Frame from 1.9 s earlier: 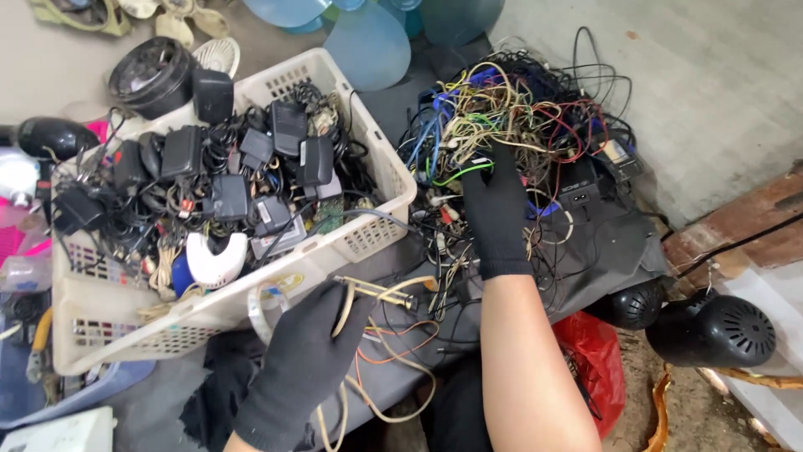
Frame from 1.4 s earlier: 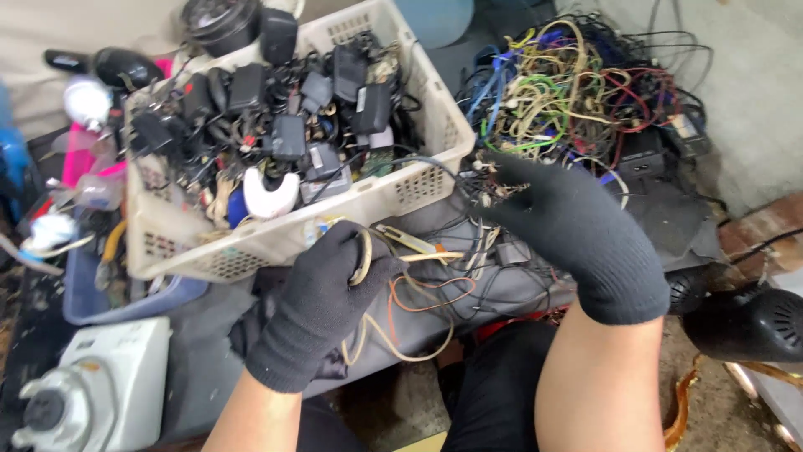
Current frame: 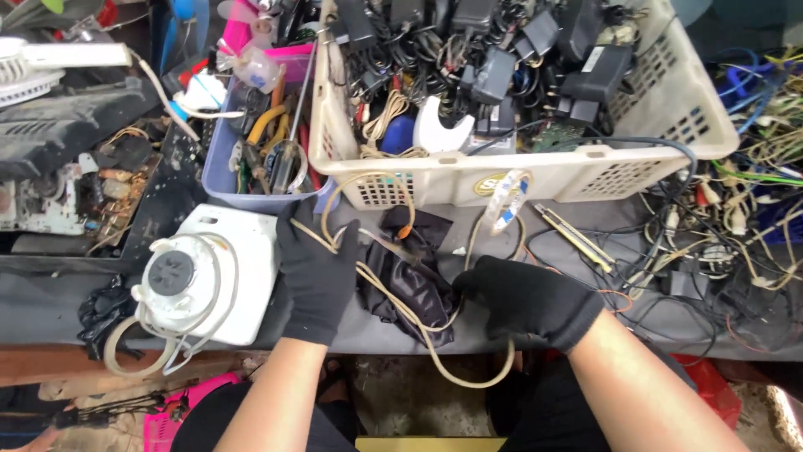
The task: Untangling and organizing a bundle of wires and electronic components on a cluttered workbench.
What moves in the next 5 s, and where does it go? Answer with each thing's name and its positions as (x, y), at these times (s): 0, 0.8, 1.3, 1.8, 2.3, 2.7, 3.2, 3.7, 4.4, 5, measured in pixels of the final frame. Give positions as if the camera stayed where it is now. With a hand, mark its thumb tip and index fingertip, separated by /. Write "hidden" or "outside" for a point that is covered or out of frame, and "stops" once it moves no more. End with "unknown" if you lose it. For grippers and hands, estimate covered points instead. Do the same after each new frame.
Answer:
beige cable with orange plug: (404, 305) (396, 322) (383, 308) (397, 263) (363, 238) (364, 241) (380, 243) (376, 313) (351, 317) (334, 308)
black satin cloth: (408, 282) (408, 282) (408, 282) (408, 282) (408, 282) (408, 282) (408, 282) (408, 282) (383, 277) (376, 270)
left hand: (353, 218)/(307, 195) (356, 278)/(346, 242) (320, 245)/(301, 251) (421, 310)/(393, 244) (347, 253)/(359, 220) (347, 238)/(361, 227) (352, 231)/(359, 223) (339, 283)/(341, 241) (332, 279)/(349, 259) (307, 296)/(267, 272)
right hand: (478, 349)/(448, 297) (421, 278)/(405, 262) (396, 250)/(387, 232) (398, 255)/(383, 226) (432, 269)/(416, 232) (414, 264)/(420, 242) (426, 269)/(436, 270) (426, 272)/(426, 253) (369, 368)/(367, 345) (409, 290)/(388, 270)

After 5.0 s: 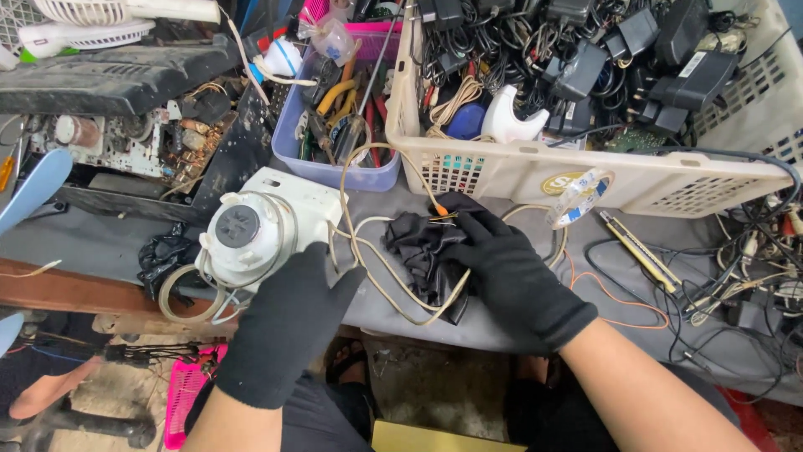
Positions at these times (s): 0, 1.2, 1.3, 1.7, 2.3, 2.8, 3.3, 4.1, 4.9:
beige cable with orange plug: (383, 286) (375, 260) (375, 257) (389, 254) (392, 239) (413, 215) (415, 253) (515, 235) (430, 271)
black satin cloth: (429, 255) (435, 237) (435, 237) (435, 237) (435, 237) (435, 237) (435, 237) (499, 247) (443, 242)
left hand: (359, 270)/(322, 241) (358, 213)/(354, 167) (345, 202)/(346, 164) (333, 201)/(350, 168) (349, 197)/(352, 177) (325, 188)/(360, 166) (374, 203)/(399, 211) (489, 275)/(489, 224) (409, 237)/(407, 258)
right hand: (458, 280)/(440, 258) (424, 356)/(401, 269) (428, 344)/(407, 275) (417, 282)/(409, 252) (396, 309)/(396, 275) (431, 253)/(416, 232) (419, 274)/(419, 226) (511, 245)/(492, 260) (444, 239)/(444, 238)

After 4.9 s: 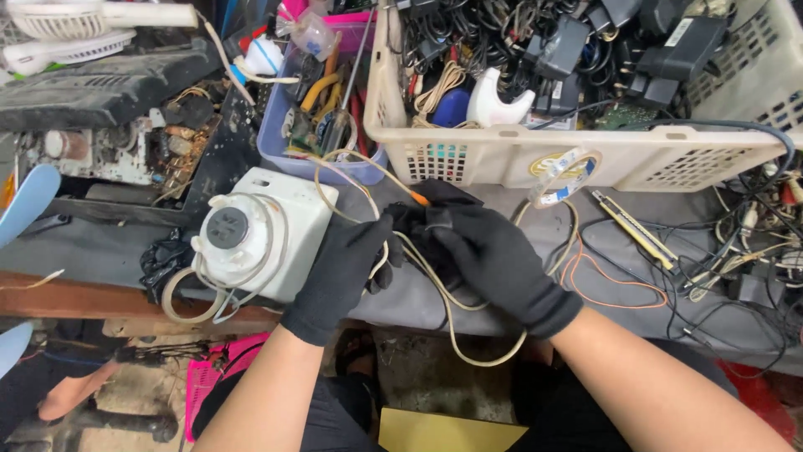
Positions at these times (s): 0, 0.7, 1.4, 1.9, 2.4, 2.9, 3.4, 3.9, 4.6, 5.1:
beige cable with orange plug: (420, 261) (412, 268) (379, 231) (366, 234) (363, 232) (375, 221) (354, 198) (374, 216) (442, 283) (413, 249)
black satin cloth: (429, 232) (444, 242) (424, 255) (432, 243) (451, 272) (443, 263) (421, 291) (443, 237) (448, 234) (458, 229)
left hand: (398, 229)/(398, 249) (402, 252)/(389, 270) (417, 240)/(412, 234) (361, 210)/(362, 235) (345, 214)/(345, 222) (409, 234)/(406, 251) (381, 191)/(380, 208) (383, 248)/(373, 242) (443, 294)/(425, 304) (408, 282)/(421, 274)
right hand: (431, 228)/(432, 227) (476, 208)/(424, 198) (415, 229)/(395, 210) (448, 218)/(437, 234) (474, 202)/(436, 219) (476, 218)/(458, 214) (411, 302)/(406, 283) (420, 294)/(415, 271) (465, 286)/(459, 264) (460, 287)/(454, 262)

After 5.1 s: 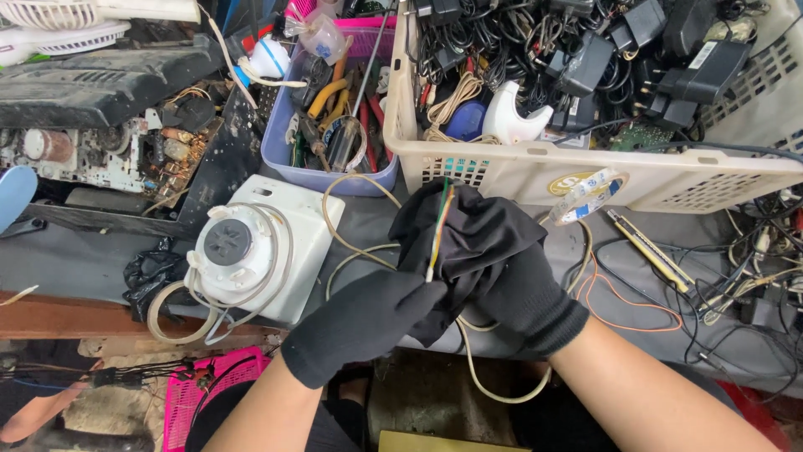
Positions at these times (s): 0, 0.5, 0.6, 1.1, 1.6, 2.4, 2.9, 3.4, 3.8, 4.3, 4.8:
beige cable with orange plug: (430, 270) (456, 276) (461, 263) (454, 250) (429, 236) (379, 228) (394, 238) (399, 240) (378, 257) (381, 246) (403, 241)
black satin cloth: (467, 245) (449, 250) (456, 246) (456, 250) (456, 258) (432, 258) (424, 285) (433, 276) (426, 284) (430, 275) (445, 266)
left hand: (426, 306)/(439, 297) (458, 289)/(453, 299) (470, 260)/(464, 279) (450, 271)/(446, 293) (448, 262)/(456, 260) (399, 230)/(397, 221) (387, 219)/(392, 212) (392, 223)/(403, 228) (304, 199)/(319, 191) (322, 210)/(346, 205) (395, 220)/(414, 214)
right hand: (467, 305)/(460, 278) (470, 304)/(463, 274) (469, 301)/(463, 271) (435, 317)/(426, 262) (416, 322)/(404, 252) (407, 249)/(395, 250) (406, 259)/(395, 259) (406, 262)/(394, 261) (402, 275)/(389, 272) (409, 268)/(397, 264) (426, 275)/(414, 265)

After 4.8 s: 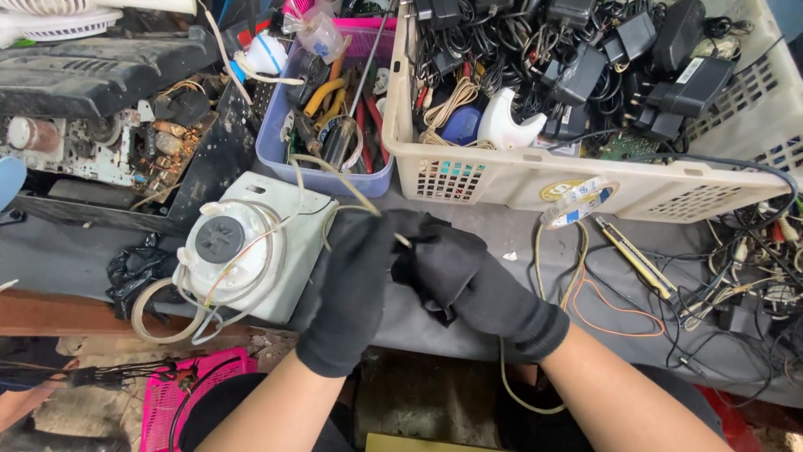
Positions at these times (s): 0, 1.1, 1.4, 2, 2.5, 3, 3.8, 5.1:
beige cable with orange plug: (399, 239) (380, 215) (366, 221) (381, 196) (356, 215) (350, 213) (348, 204) (330, 200)
black satin cloth: (439, 264) (443, 252) (437, 268) (440, 258) (438, 255) (440, 255) (443, 259) (447, 284)
left hand: (392, 217)/(410, 212) (399, 227)/(413, 229) (342, 191)/(372, 202) (341, 184)/(374, 185) (307, 179)/(330, 175) (295, 178)/(326, 177) (313, 183)/(345, 180) (310, 172)/(331, 167)
right hand: (421, 273)/(409, 263) (418, 282)/(408, 292) (429, 277)/(413, 281) (429, 263)/(426, 240) (435, 283)/(431, 275) (435, 286)/(436, 280) (436, 282)/(433, 307) (441, 244)/(437, 271)

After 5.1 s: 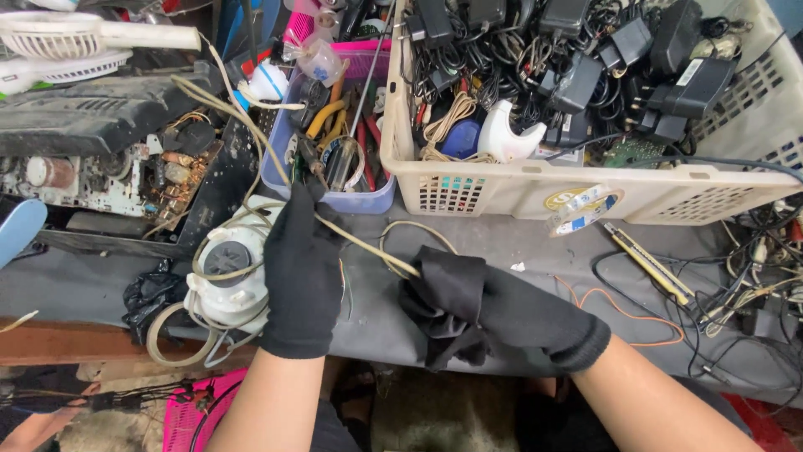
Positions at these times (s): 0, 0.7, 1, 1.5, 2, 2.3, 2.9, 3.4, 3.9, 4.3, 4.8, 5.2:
beige cable with orange plug: (326, 222) (329, 170) (313, 222) (326, 210) (303, 213) (299, 207) (302, 211) (300, 184) (301, 195) (303, 198) (309, 208) (309, 204)
black satin cloth: (445, 301) (445, 299) (446, 301) (448, 300) (443, 300) (456, 297) (451, 302) (442, 303) (446, 310) (448, 301) (462, 293) (473, 301)
left hand: (307, 195)/(328, 189) (426, 235)/(433, 229) (284, 193)/(310, 181) (311, 199)/(337, 195) (349, 209)/(380, 215) (422, 233)/(430, 240) (409, 235)/(424, 232) (382, 214)/(402, 216) (407, 219)/(418, 216) (420, 230)/(430, 229) (413, 234)/(413, 224) (422, 252)/(411, 217)
right hand: (437, 262)/(436, 289) (401, 325)/(408, 309) (422, 313)/(423, 291) (443, 298)/(436, 271) (454, 288)/(444, 259) (449, 285)/(438, 260) (436, 280)/(424, 264) (435, 272)/(424, 255) (418, 259)/(409, 243) (433, 259)/(424, 244) (459, 287)/(463, 260) (496, 284)/(501, 275)

